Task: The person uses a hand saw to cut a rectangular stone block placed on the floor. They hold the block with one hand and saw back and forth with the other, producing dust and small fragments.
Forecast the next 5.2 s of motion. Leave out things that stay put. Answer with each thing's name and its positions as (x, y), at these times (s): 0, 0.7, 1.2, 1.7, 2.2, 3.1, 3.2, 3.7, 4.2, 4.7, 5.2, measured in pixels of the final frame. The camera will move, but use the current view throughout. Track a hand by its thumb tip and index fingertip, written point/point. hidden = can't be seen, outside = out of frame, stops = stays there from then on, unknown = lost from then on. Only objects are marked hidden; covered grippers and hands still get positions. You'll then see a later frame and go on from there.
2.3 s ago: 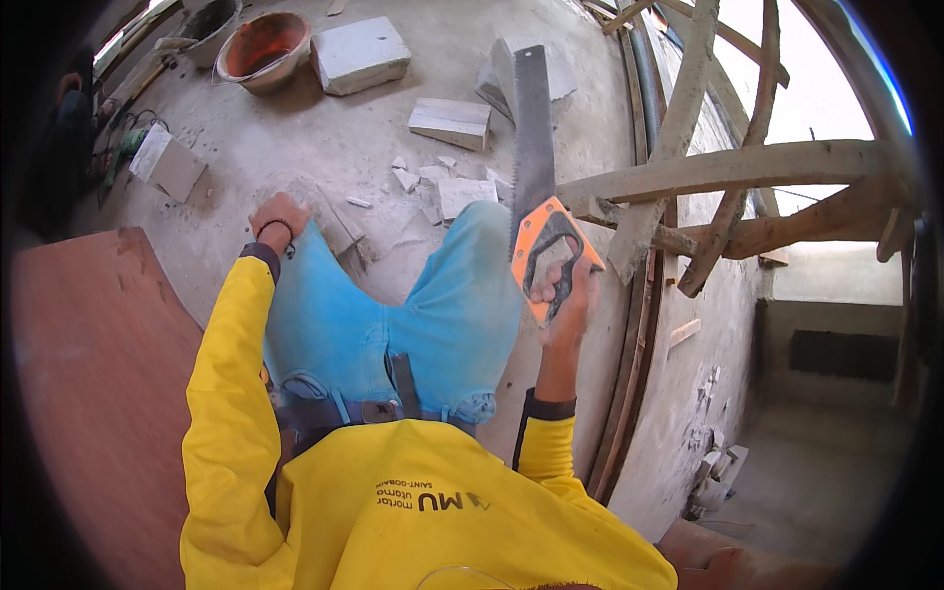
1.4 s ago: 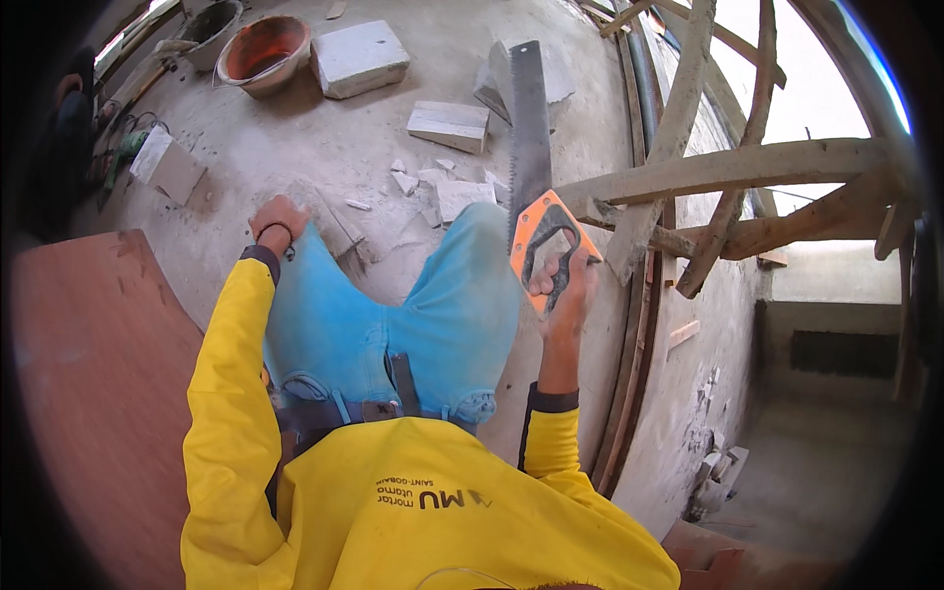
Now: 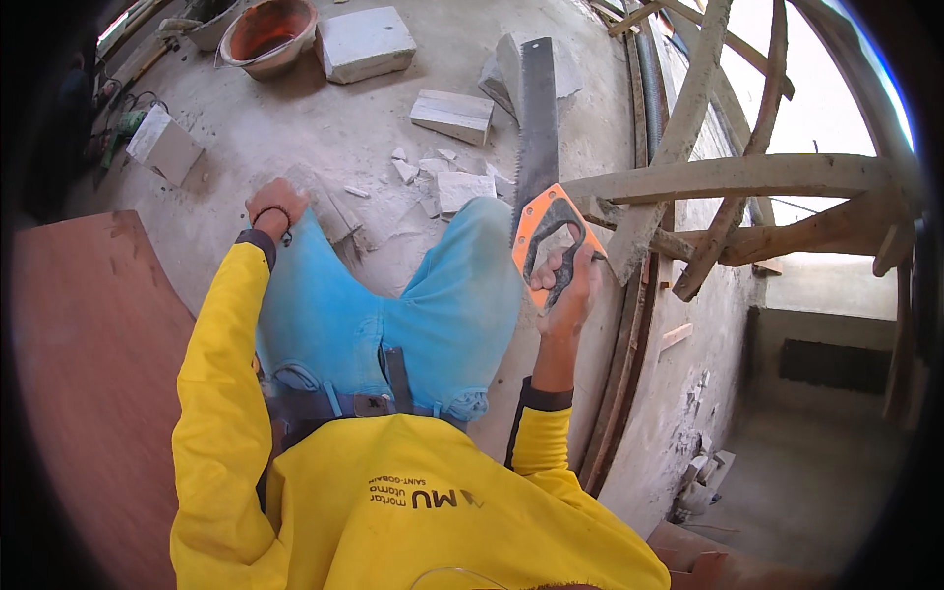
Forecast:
hand saw with orange handle: (538, 171) (541, 175) (537, 181) (536, 197) (534, 220) (549, 167) (545, 175) (544, 167) (544, 186) stops
right hand: (591, 246)/(571, 227) (591, 256)/(570, 238) (590, 262)/(570, 242) (587, 282)/(568, 263) (580, 319)/(564, 296) (586, 249)/(571, 231) (582, 260)/(568, 241) (579, 253)/(564, 232) (575, 281)/(560, 258) stops

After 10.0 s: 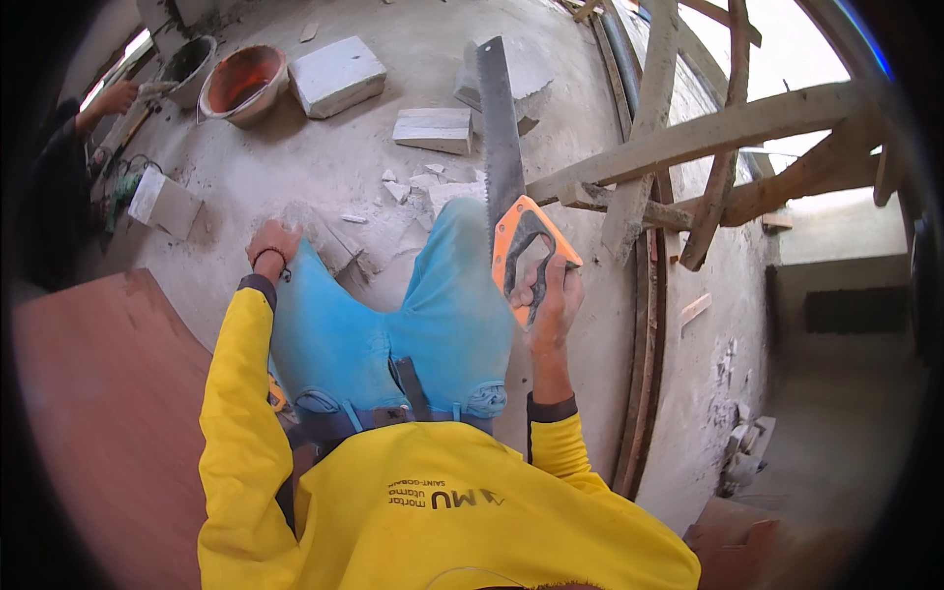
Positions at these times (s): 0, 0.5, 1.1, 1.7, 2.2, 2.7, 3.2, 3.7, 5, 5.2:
hand saw with orange handle: (506, 178) (519, 188) (519, 189) (521, 191) (503, 216) (558, 220) (529, 226) (528, 225) (533, 227) (529, 220)
left hand: (299, 227)/(282, 226) (293, 227)/(280, 225) (444, 204)/(437, 194) (457, 202)/(453, 192) (447, 197)/(443, 192) (464, 214)/(442, 193) (455, 253)/(435, 192) (438, 216)/(431, 193) (455, 241)/(446, 189) (453, 226)/(447, 189)
right hand: (564, 253)/(543, 238) (560, 270)/(535, 292) (545, 271)/(525, 294) (543, 276)/(524, 296) (533, 324)/(521, 334) (572, 328)/(551, 323) (549, 339)/(529, 332) (547, 342)/(530, 329) (554, 342)/(527, 339) (556, 331)/(533, 336)

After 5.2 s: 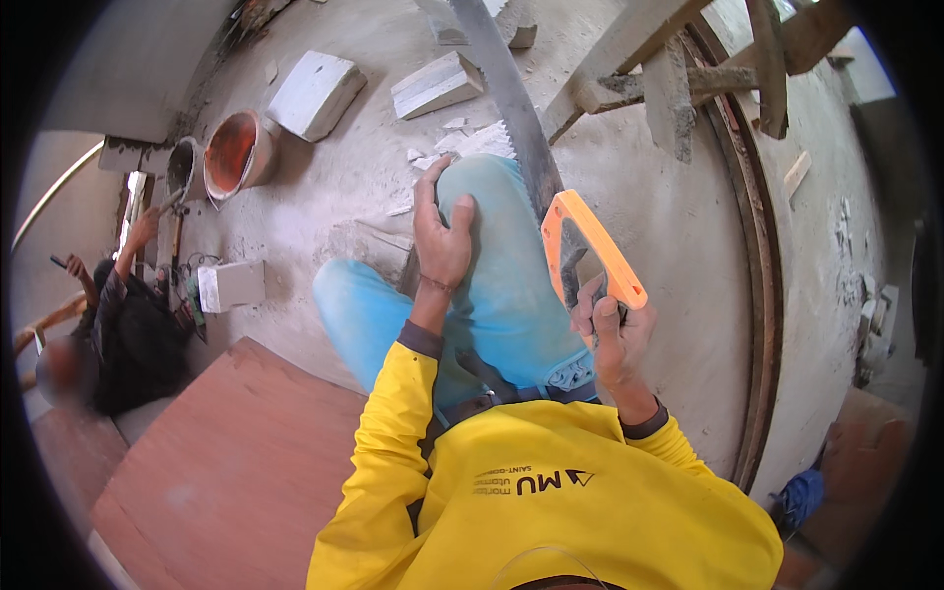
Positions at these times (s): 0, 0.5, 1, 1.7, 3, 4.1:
hand saw with orange handle: (537, 164) (469, 110) (450, 108) (441, 98) (492, 150) (482, 139)
left hand: (467, 199)/(446, 161) (456, 171)/(461, 171) (460, 167)/(462, 167) (467, 165)/(470, 169) stops
right hand: (609, 296)/(592, 299) (573, 200)/(548, 167) (562, 170)/(548, 194) (552, 145)/(543, 172) (595, 239)/(576, 241) (608, 229)/(579, 224)

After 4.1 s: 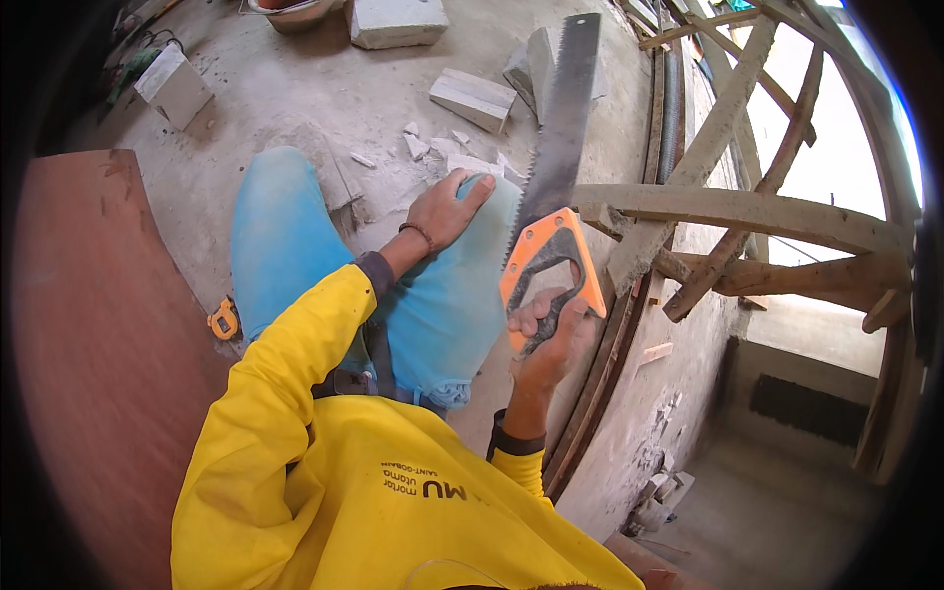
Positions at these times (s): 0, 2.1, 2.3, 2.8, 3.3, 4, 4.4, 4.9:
hand saw with orange handle: (552, 183) (543, 162) (544, 169) (535, 214) (533, 235) (537, 233) (536, 225) (552, 211)
left hand: (489, 181)/(469, 184) (492, 186)/(473, 185) (492, 181)/(474, 181) (491, 181)/(472, 179) (486, 182)/(470, 181) (481, 199)/(464, 181) (474, 213)/(455, 195) (480, 199)/(465, 198)
right hand: (591, 300)/(560, 285) (595, 235)/(571, 237) (594, 247)/(572, 249) (564, 325)/(532, 342) (540, 369)/(513, 377) (528, 376)/(498, 377) (531, 364)/(500, 371) (550, 334)/(522, 333)

